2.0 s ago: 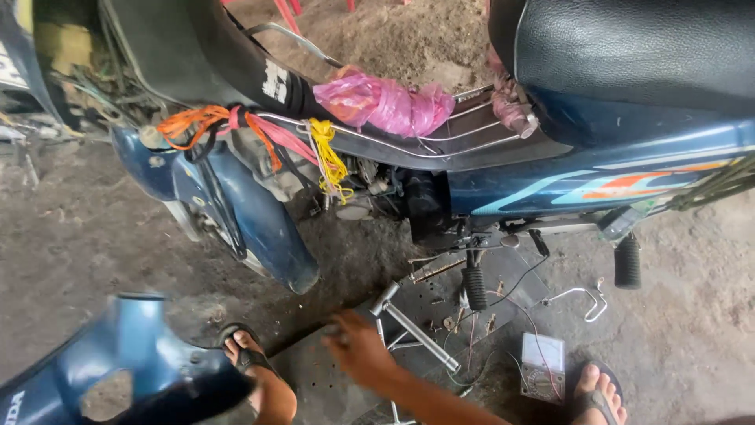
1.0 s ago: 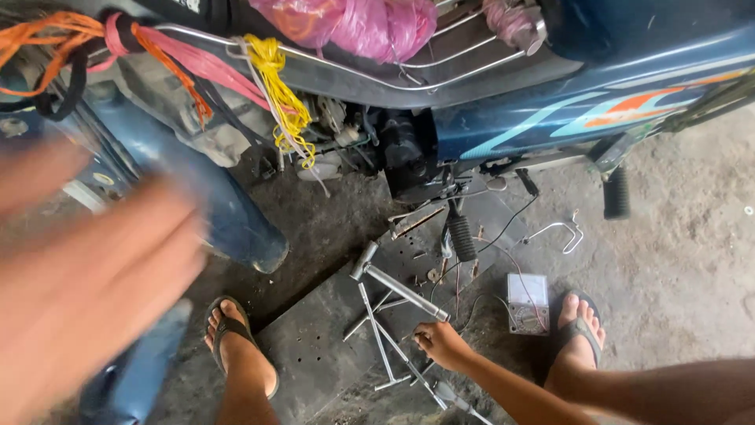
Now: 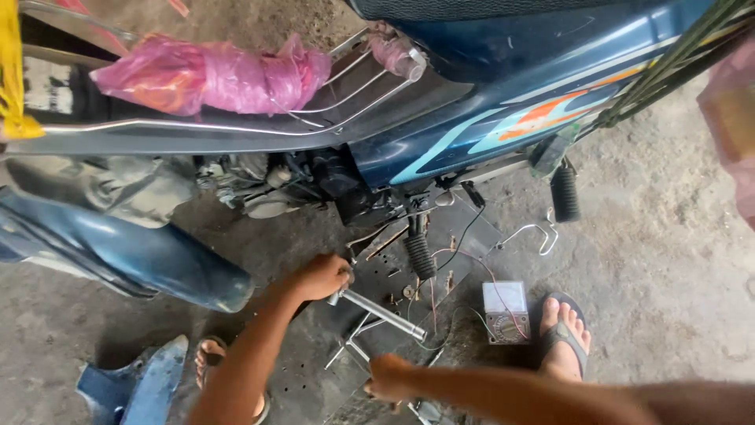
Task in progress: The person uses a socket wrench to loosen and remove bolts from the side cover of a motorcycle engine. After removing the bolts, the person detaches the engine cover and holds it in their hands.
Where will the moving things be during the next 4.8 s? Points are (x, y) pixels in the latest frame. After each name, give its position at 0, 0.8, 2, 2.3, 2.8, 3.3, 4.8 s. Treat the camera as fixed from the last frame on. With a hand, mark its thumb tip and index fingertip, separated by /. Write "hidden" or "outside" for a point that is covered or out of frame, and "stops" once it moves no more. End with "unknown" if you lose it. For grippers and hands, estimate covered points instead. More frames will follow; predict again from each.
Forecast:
chrome T-handle socket wrench: (361, 354) (476, 283) (466, 199) (462, 201) hidden hidden hidden
bent metal gear shift lever: (399, 220) (386, 232) stops
left hand: (348, 282)/(346, 284) (374, 223)/(381, 218) (376, 222)/(383, 215) (376, 220)/(383, 212) (374, 223)/(383, 215) (374, 224)/(381, 217) (375, 230)/(382, 222)
right hand: (371, 386)/(383, 380) (506, 258)/(512, 279) (478, 185)/(480, 200) (475, 192)/(481, 198) (470, 186)/(473, 177) stops

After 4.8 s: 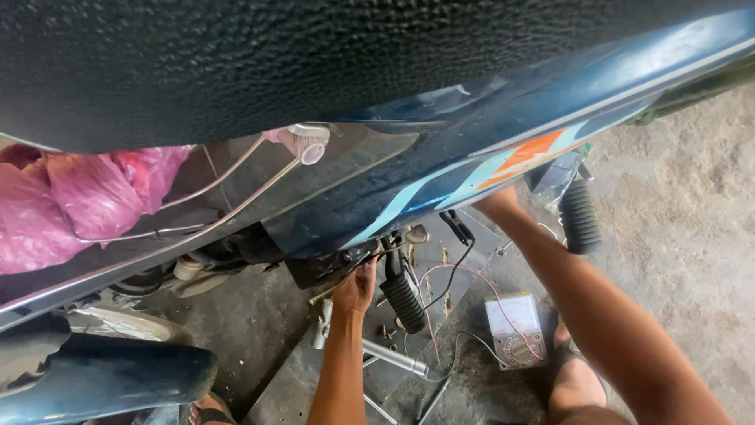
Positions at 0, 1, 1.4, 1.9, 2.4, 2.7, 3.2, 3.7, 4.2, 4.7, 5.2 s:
chrome T-handle socket wrench: hidden (465, 203) (465, 209) (443, 208) (429, 219) (429, 217) (421, 215) (413, 216) stops
right hand: (464, 185)/(469, 174) (504, 158)/(496, 157) (483, 188)/(476, 183) (501, 184)/(483, 177) (481, 193)/(474, 200) (482, 191)/(476, 189) (468, 194)/(459, 197) (463, 196)/(453, 193) (457, 197)/(450, 189) (460, 198)/(449, 195) (450, 201)/(444, 194)

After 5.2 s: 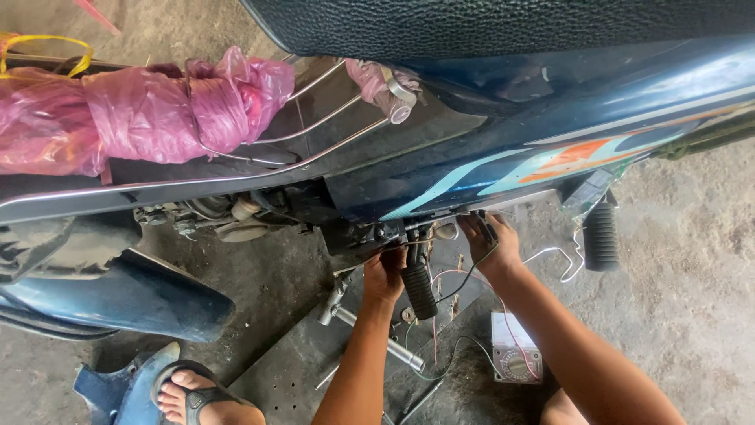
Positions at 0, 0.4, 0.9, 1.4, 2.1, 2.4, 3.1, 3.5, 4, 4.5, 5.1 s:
chrome T-handle socket wrench: (446, 218) (446, 218) (448, 218) (451, 218) (451, 218) (460, 220) (492, 259) stops
long dark T-handle socket wrench: (385, 409) (385, 409) (385, 409) (385, 409) (385, 409) (385, 409) (385, 409) (385, 409) (385, 409) (385, 409) (325, 423)
bent metal gear shift lever: (386, 248) (387, 247) (388, 246) (388, 247) (387, 248) (386, 249) (387, 268) (339, 292) (288, 278) stops
left hand: (383, 240)/(389, 239) (378, 237)/(389, 234) (378, 238)/(389, 236) (375, 238)/(388, 235) (377, 242)/(390, 239) (372, 234)/(389, 231) (371, 253)/(381, 254) (325, 276)/(336, 276) (268, 310)/(282, 318) (328, 350)/(316, 347) (329, 377)/(318, 380)
right hand: (483, 214)/(477, 206) (488, 211)/(484, 200) (491, 207)/(489, 198) (493, 208)/(493, 198) (503, 209)/(500, 194) (526, 210)/(513, 205) (505, 233)/(519, 225) (504, 257)/(511, 242) (504, 277)/(507, 265) (488, 321)/(481, 306) outside/(401, 424)

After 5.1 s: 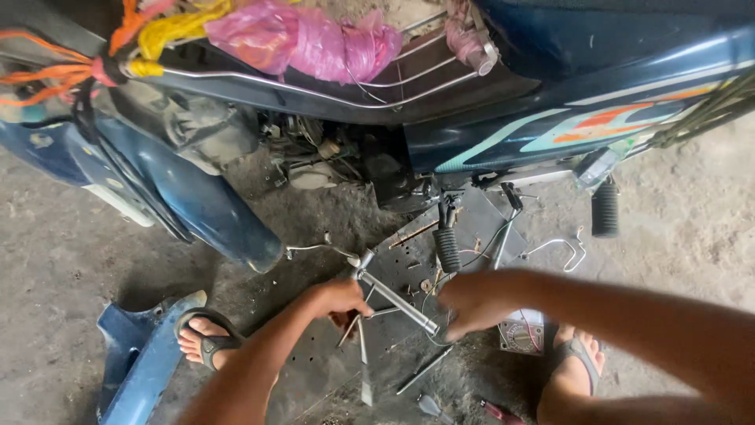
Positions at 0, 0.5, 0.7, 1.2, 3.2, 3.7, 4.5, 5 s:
long dark T-handle socket wrench: (362, 354) (387, 301) (389, 322) (386, 246) (379, 241) (388, 242) (391, 242) (384, 243)
left hand: (369, 312)/(359, 315) (356, 290)/(354, 298) (347, 275)/(345, 287) (392, 201)/(380, 168) (463, 342)/(438, 346) (476, 345)/(446, 350) (459, 340)/(436, 354) (366, 317)/(374, 309)
right hand: (443, 339)/(449, 318) (384, 308)/(385, 314) (386, 329)/(388, 320) (389, 304)/(389, 279) unknown

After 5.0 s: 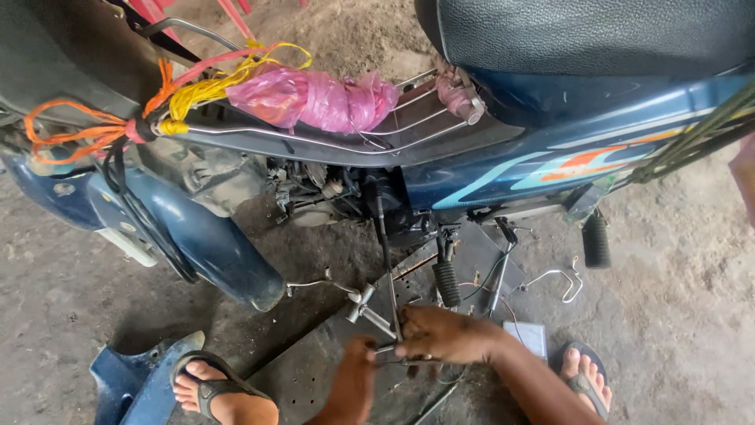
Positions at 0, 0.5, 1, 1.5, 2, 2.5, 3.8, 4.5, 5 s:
long dark T-handle socket wrench: (389, 277) (386, 275) (387, 280) (393, 285) (387, 283) (390, 289) (384, 306) (381, 294) (380, 294)
right hand: (394, 350)/(396, 332) (388, 315)/(390, 316) (394, 315)/(384, 311) (393, 311)/(388, 310) (387, 308)/(384, 306) (389, 327)/(387, 332) (404, 329)/(372, 332) (384, 345)/(382, 327) (380, 340)/(376, 335)

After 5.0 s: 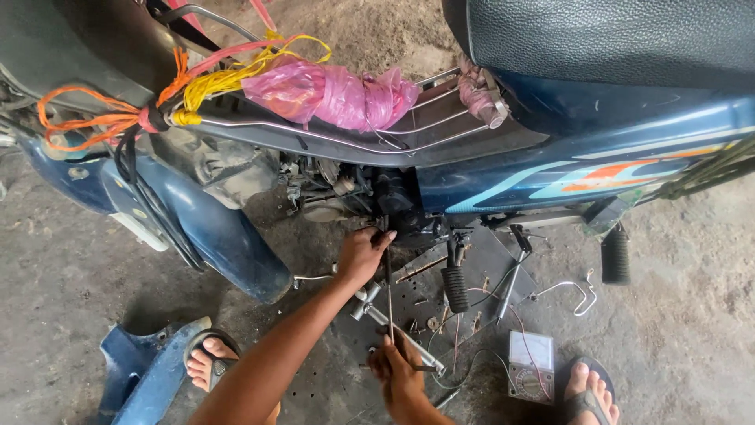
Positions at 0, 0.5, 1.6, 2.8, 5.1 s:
long dark T-handle socket wrench: (389, 293) (392, 285) (391, 285) (393, 290) (375, 368)
left hand: (393, 234)/(379, 244) (436, 383)/(429, 378) (361, 357)/(360, 358) (394, 240)/(379, 222) (396, 297)/(389, 293)
right hand: (386, 339)/(382, 333) (549, 365)/(561, 366) (397, 320)/(394, 323) (390, 322)/(396, 325) unknown

